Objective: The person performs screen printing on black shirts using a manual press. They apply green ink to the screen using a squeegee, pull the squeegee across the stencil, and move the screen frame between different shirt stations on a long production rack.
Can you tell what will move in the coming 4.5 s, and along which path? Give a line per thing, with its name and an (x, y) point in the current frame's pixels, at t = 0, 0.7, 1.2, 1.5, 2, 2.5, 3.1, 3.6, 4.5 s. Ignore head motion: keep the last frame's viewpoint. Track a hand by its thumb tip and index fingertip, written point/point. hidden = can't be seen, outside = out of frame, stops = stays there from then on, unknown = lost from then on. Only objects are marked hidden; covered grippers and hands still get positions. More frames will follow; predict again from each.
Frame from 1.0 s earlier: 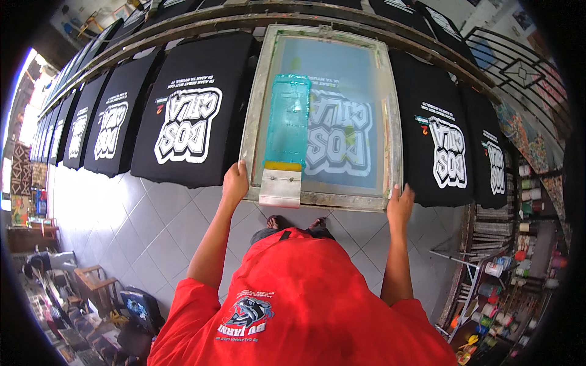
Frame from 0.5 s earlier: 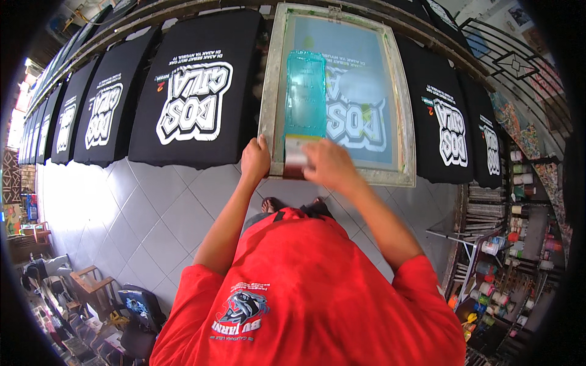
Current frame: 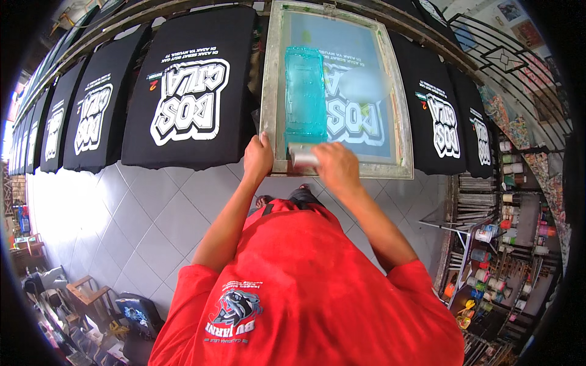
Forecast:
metal-framed printing screen: (335, 90) (334, 84) (332, 82) (333, 81) (330, 80) (330, 81) (336, 86) (335, 88) (187, 94)
metal squeegee with yellow blade: (306, 157) (301, 67) (303, 63) (304, 67) (305, 80) (304, 71) (306, 139) (297, 160) (160, 176)
left hand: (264, 132)/(262, 144) (263, 138)/(261, 151) (263, 141)/(262, 152) (264, 142)/(262, 154) (265, 142)/(263, 154) (264, 140)/(262, 152) (263, 135)/(262, 146) (257, 133)/(257, 146) (120, 157)/(129, 163)
right hand: (321, 158)/(318, 152) (314, 69)/(313, 63) (314, 67)/(314, 63) (315, 67)/(314, 65) (314, 80)/(311, 74) (316, 74)/(316, 71) (319, 147)/(318, 137) (386, 153)/(403, 145) (290, 160)/(289, 168)

